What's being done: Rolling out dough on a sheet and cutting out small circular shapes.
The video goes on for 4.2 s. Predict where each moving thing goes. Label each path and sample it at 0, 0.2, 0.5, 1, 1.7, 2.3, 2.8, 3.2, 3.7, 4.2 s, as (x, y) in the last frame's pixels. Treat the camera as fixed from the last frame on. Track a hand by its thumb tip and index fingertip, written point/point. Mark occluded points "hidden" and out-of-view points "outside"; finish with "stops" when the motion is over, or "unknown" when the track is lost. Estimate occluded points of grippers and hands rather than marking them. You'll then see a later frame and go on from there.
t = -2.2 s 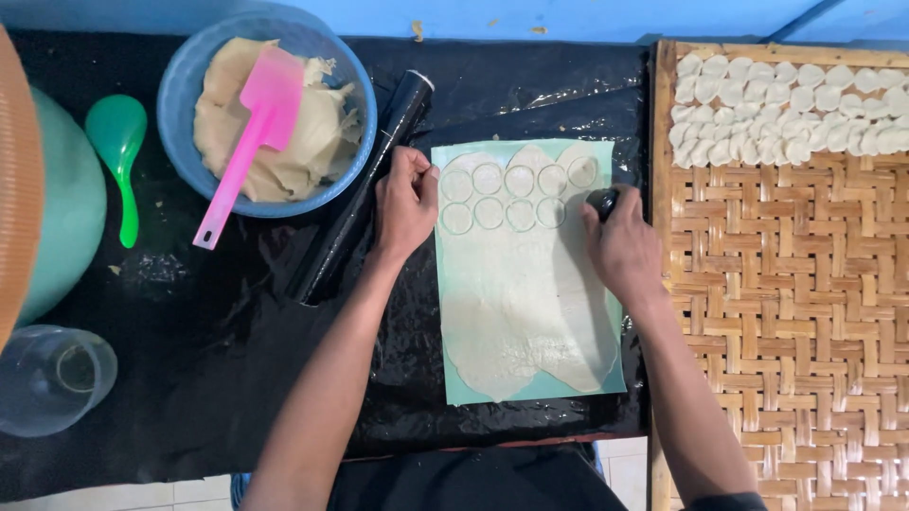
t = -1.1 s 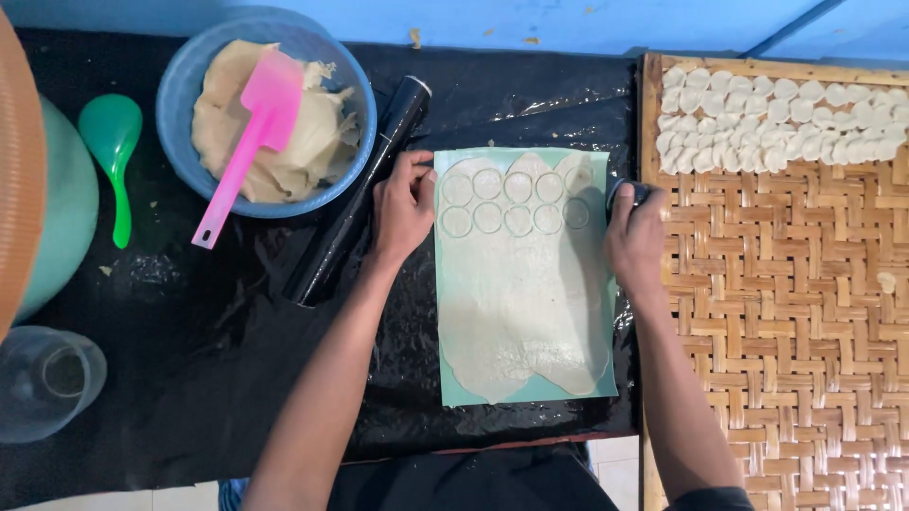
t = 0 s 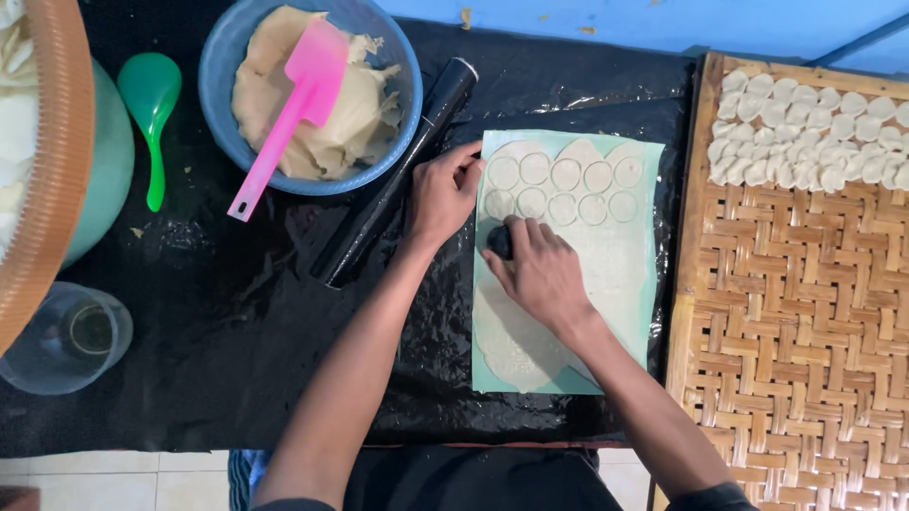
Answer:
small black round cutter: (500, 240) (496, 235) (494, 235) (539, 237) (532, 234) (565, 239) (561, 235) (611, 247) (589, 238) (637, 244)
right hand: (485, 253)/(514, 227) (477, 251)/(509, 226) (477, 247)/(512, 225) (525, 249)/(554, 221) (521, 241)/(555, 223) (548, 246)/(583, 231) (552, 241)/(589, 229) (594, 256)/(630, 236) (576, 237)/(609, 235) (619, 242)/(655, 234)

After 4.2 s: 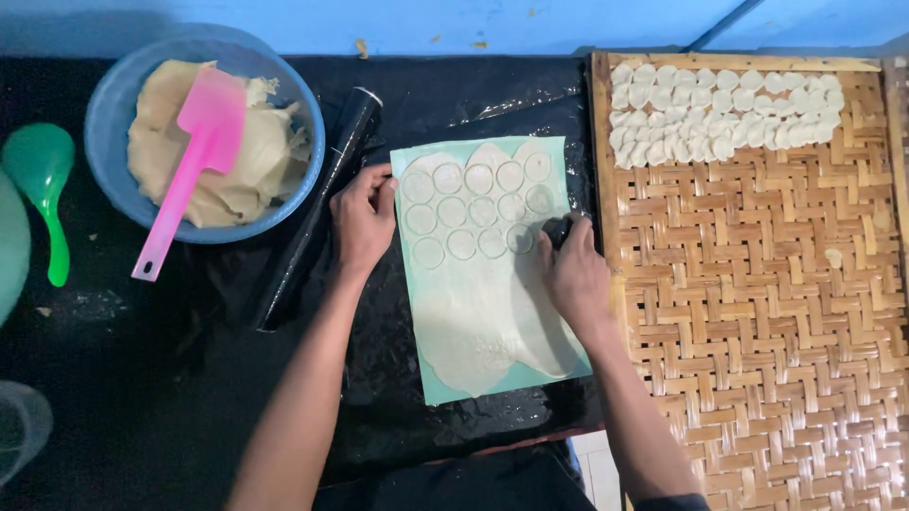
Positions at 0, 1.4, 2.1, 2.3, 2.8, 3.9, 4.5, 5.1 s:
small black round cutter: (557, 231) (569, 231) (514, 203) (509, 202) (513, 202) (429, 277) (432, 280) (468, 277)
right hand: (539, 232)/(572, 219) (555, 234)/(584, 218) (498, 218)/(526, 190) (492, 216)/(523, 194) (498, 210)/(530, 204) (419, 290)/(447, 258) (418, 295)/(446, 269) (458, 293)/(480, 261)

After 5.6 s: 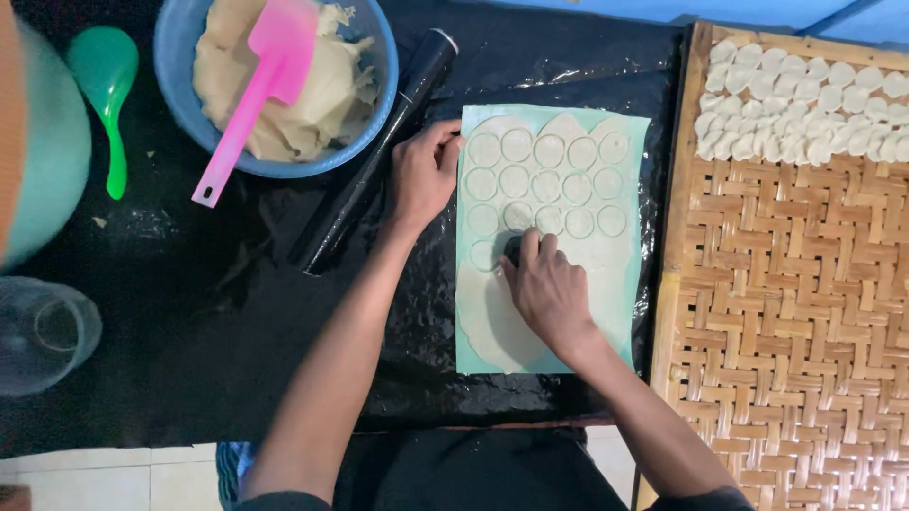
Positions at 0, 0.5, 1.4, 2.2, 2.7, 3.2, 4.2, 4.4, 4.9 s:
small black round cutter: (514, 250) (533, 246) (549, 252) (587, 252) (566, 241) (565, 241) (600, 241) (595, 243) (606, 245)
green sheet with rolled dough: (547, 241) (548, 240) (547, 239) (531, 226) stops
left hand: (459, 139)/(460, 126) (457, 139)/(457, 129) (458, 140)/(459, 126) (451, 134)/(447, 135) stops
right hand: (499, 264)/(532, 244) (515, 259)/(546, 246) (537, 256)/(574, 253) (573, 255)/(608, 243) (550, 255)/(580, 229) (552, 245)/(588, 237) (582, 240)/(616, 242) (578, 245)/(610, 243) (587, 245)/(619, 242)

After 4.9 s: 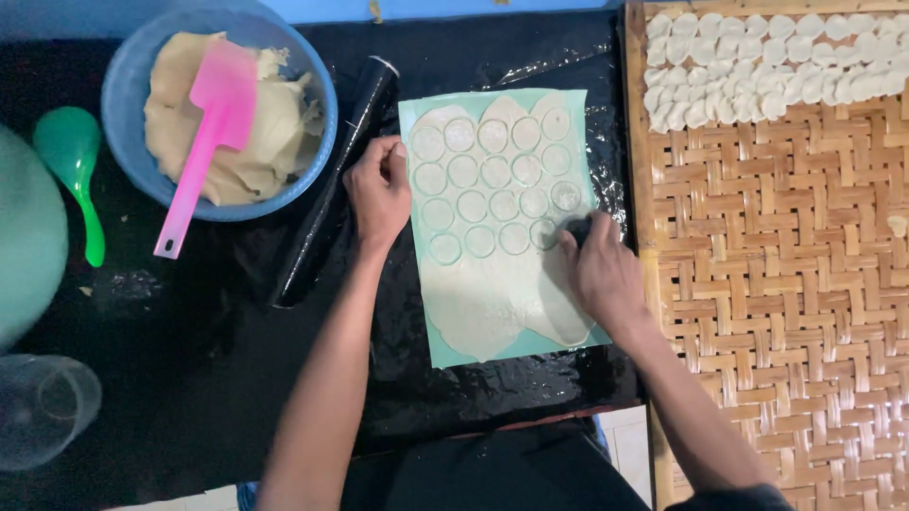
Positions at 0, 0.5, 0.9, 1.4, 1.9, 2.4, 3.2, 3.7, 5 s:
small black round cutter: (578, 230) (557, 338) (571, 286) (450, 244) (443, 240) (447, 237) (458, 268) (460, 268) (482, 294)
green sheet with rolled dough: (504, 226) (503, 225) (506, 185) stops
left hand: (400, 149)/(403, 147) (398, 148)/(403, 134) (411, 144)/(401, 108) stops
right hand: (558, 232)/(591, 225) (545, 341)/(566, 324) (555, 289)/(582, 273) (435, 259)/(461, 226) (429, 253)/(460, 227) (430, 251)/(463, 225) (443, 280)/(478, 260) (445, 278)/(478, 258) (468, 305)/(504, 281)

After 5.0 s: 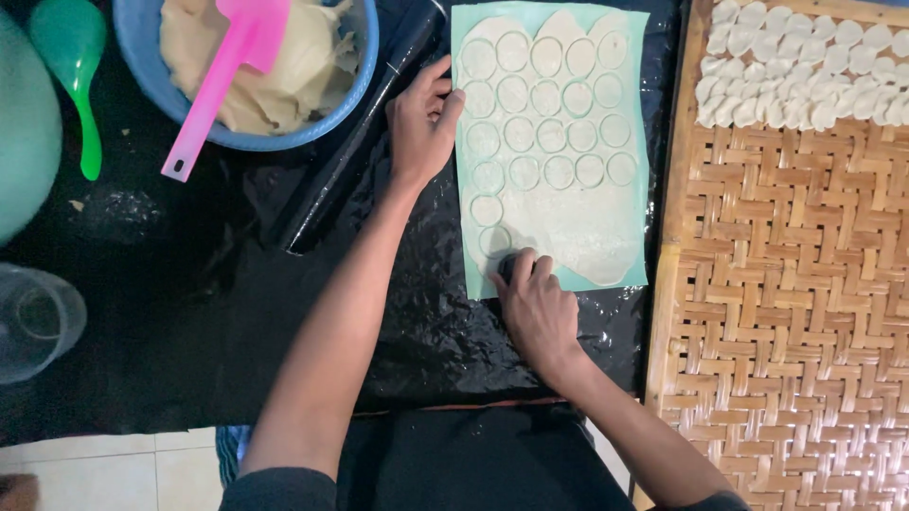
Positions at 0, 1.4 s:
small black round cutter: (510, 267) (552, 198)
right hand: (493, 276)/(534, 257) (536, 203)/(569, 185)

